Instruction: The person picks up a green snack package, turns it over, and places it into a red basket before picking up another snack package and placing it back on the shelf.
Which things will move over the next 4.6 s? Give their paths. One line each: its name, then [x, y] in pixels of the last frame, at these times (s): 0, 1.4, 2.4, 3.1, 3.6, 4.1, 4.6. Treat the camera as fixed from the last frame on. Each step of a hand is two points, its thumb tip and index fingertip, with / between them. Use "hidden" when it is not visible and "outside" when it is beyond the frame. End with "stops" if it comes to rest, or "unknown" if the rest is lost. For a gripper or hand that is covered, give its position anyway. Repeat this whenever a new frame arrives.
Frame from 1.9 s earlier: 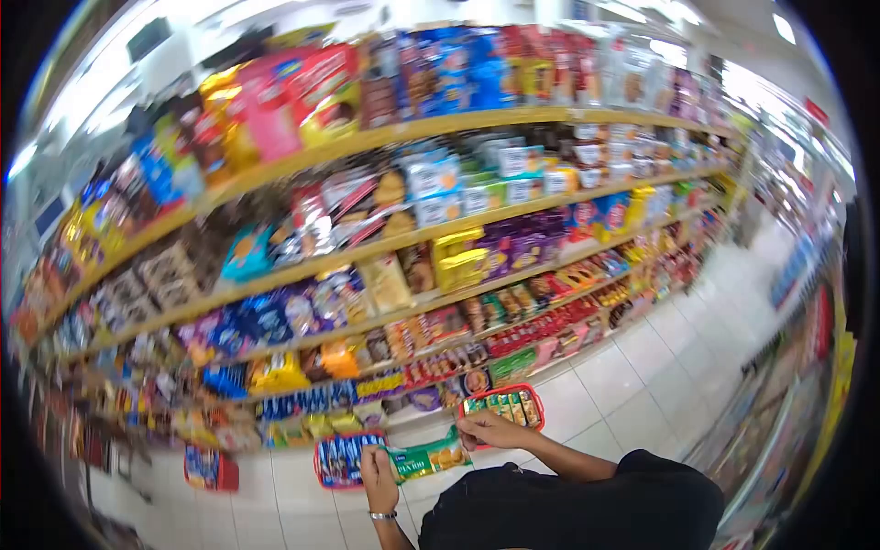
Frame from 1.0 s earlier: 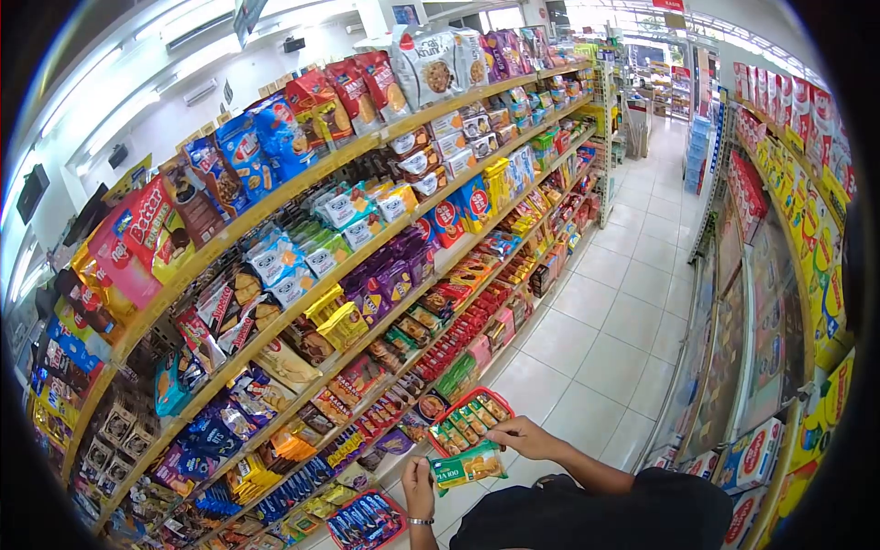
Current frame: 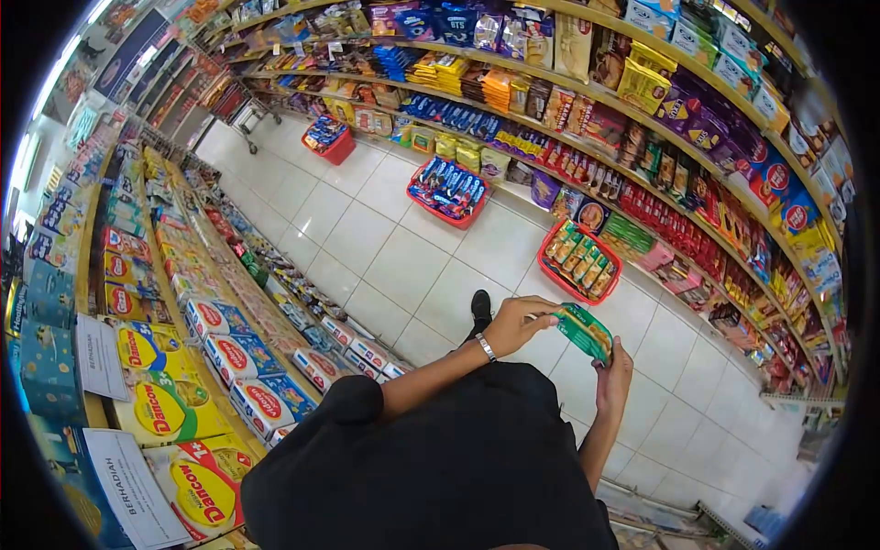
green Pia 100 snack package: [584, 331] [593, 374] [568, 357] [566, 350] [585, 348] [598, 344] [594, 338]
left hand: [555, 320]/[558, 312] [581, 329]/[570, 345] [555, 344]/[554, 337] [527, 324]/[531, 321] [563, 332]/[566, 329] [576, 325]/[574, 318] [570, 315]/[568, 308]
right hand: [622, 338]/[611, 352] [629, 384]/[627, 378] [582, 372]/[588, 362] [591, 370]/[591, 368] [604, 370]/[601, 370] [625, 366]/[622, 365] [619, 364]/[618, 362]

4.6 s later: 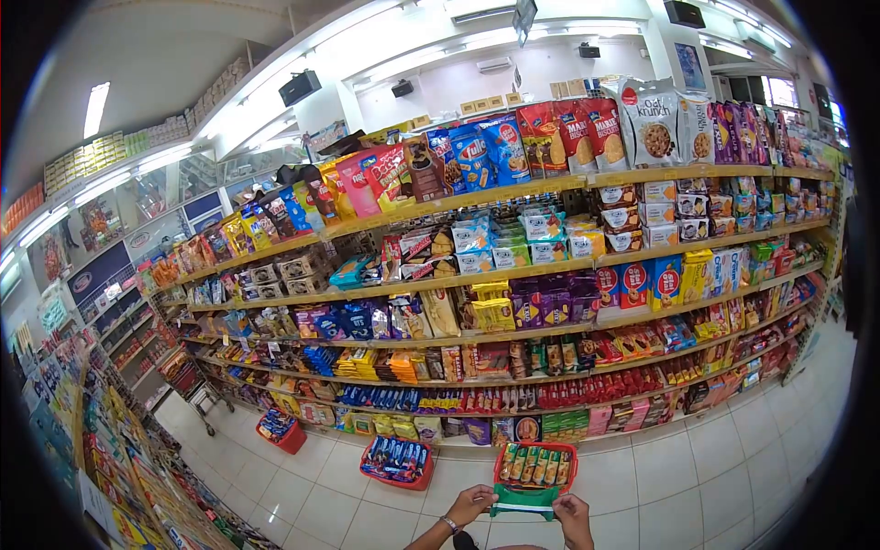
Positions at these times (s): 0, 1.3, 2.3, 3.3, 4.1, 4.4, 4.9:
green Pia 100 snack package: [525, 502] [516, 494] [507, 511] [437, 438] [380, 408] [387, 406] [389, 413]
left hand: [497, 498]/[496, 495] [489, 481]/[489, 479] [494, 491]/[497, 491] [414, 422]/[425, 424] [359, 411]/[363, 410] stops
right hand: [556, 506]/[555, 505] [542, 501]/[542, 503] [530, 520]/[531, 515] [459, 432]/[458, 434] [401, 396]/[403, 391] [413, 390]/[413, 388] [412, 396]/[412, 395]

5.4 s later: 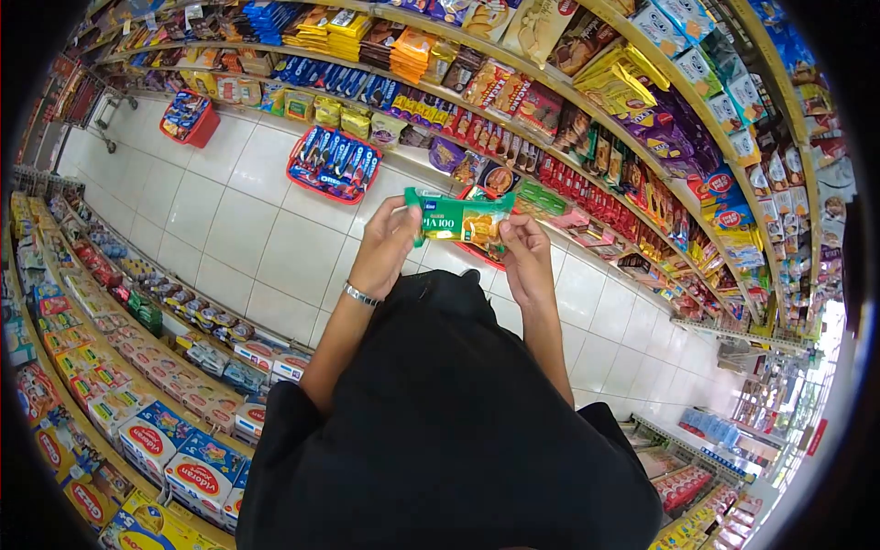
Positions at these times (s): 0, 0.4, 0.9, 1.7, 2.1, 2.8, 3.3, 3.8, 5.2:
green Pia 100 snack package: [461, 219] [472, 220] [487, 240] [549, 258] [579, 258] [561, 264] [614, 152] hidden hidden
left hand: [408, 209]/[413, 200] [427, 224]/[420, 216] [452, 228]/[451, 226] [468, 205]/[469, 208] [461, 207]/[463, 207] [517, 330]/[506, 324] [510, 323]/[507, 326] [504, 319]/[501, 322] [496, 320]/[495, 324]
right hand: [506, 225]/[502, 224] [522, 225]/[520, 221] [524, 252]/[515, 236] [546, 270]/[540, 265] [567, 273]/[564, 260] [562, 277]/[561, 270] [615, 163]/[629, 147] [614, 123]/[614, 115] [603, 76]/[603, 73]

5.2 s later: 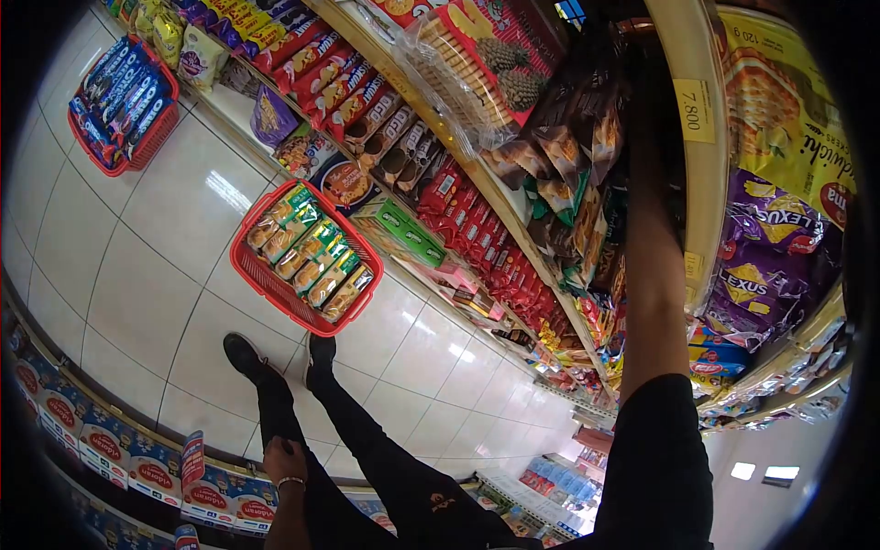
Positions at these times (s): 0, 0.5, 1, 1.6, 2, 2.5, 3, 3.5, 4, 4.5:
green Pia 100 snack package: hidden hidden hidden [315, 263] [338, 349] [373, 506] outside outside outside outside
left hand: [289, 444]/[286, 449] [291, 439]/[290, 446] [298, 436]/[294, 443] [312, 453]/[309, 459] [309, 444]/[304, 445] [375, 499]/[360, 481] outside outside outside outside
right hand: [649, 75]/[640, 72] [652, 86]/[644, 83] [589, 273]/[580, 234] [305, 244]/[310, 260] [346, 367]/[356, 368] [400, 527]/[415, 511] outside outside outside outside

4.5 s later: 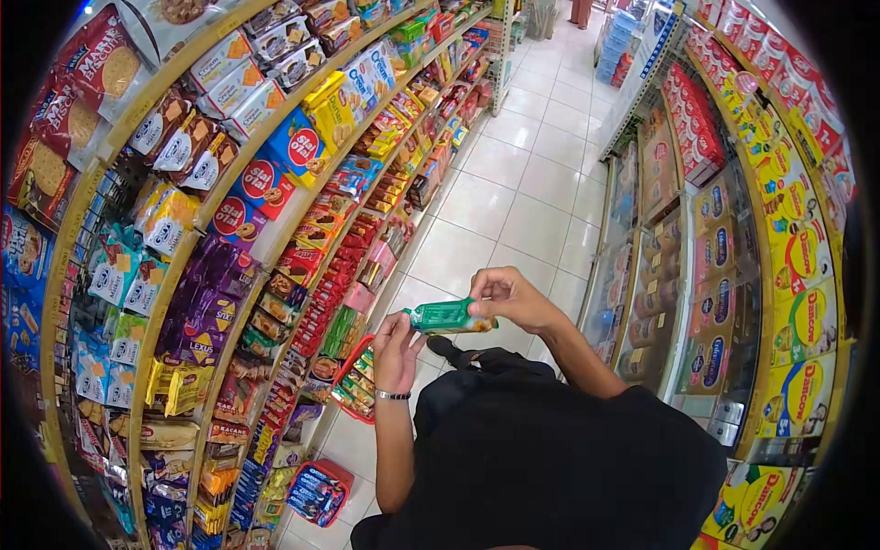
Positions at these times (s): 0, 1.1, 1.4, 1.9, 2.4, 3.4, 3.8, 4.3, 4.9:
green Pia 100 snack package: [451, 318] [362, 237] [356, 230] [347, 218] [347, 275] [383, 441] [379, 462] [344, 506] [349, 497]
left hand: [403, 318]/[405, 316] [335, 248]/[324, 244] [332, 244]/[339, 254] [310, 227]/[317, 239] [314, 288]/[319, 304] [380, 476]/[367, 470] [380, 500]/[387, 483] [347, 535]/[345, 517] [353, 531]/[365, 521]
right hand: [472, 311]/[475, 306] [371, 208]/[382, 220] [367, 188]/[374, 206] [368, 181]/[370, 193] [361, 240]/[362, 242] [397, 412]/[378, 390] [373, 438]/[361, 410] [343, 478]/[363, 479] [356, 458]/[363, 456]

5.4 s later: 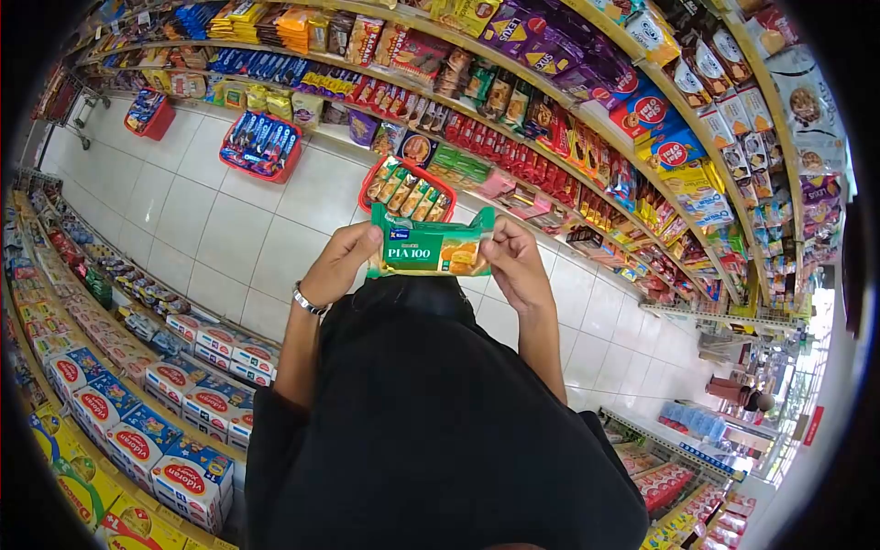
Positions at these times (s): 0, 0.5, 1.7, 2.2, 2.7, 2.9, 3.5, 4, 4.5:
green Pia 100 snack package: [430, 246] [445, 263] [429, 255] [443, 267] [452, 269] [458, 258] [487, 259] [516, 252] [503, 258]
left hand: [378, 232]/[392, 250] [395, 248]/[391, 254] [374, 224]/[383, 221] [388, 229]/[397, 228] [400, 229]/[404, 225] [419, 239]/[422, 234] [445, 231]/[442, 229] [487, 267]/[489, 238] [479, 243]/[470, 237]
right hand: [486, 240]/[488, 241] [508, 268]/[511, 258] [483, 277]/[482, 268] [500, 268]/[497, 263] [502, 275]/[503, 253] [497, 276]/[499, 255] [521, 282]/[520, 272] [551, 278]/[547, 271] [521, 298]/[520, 274]

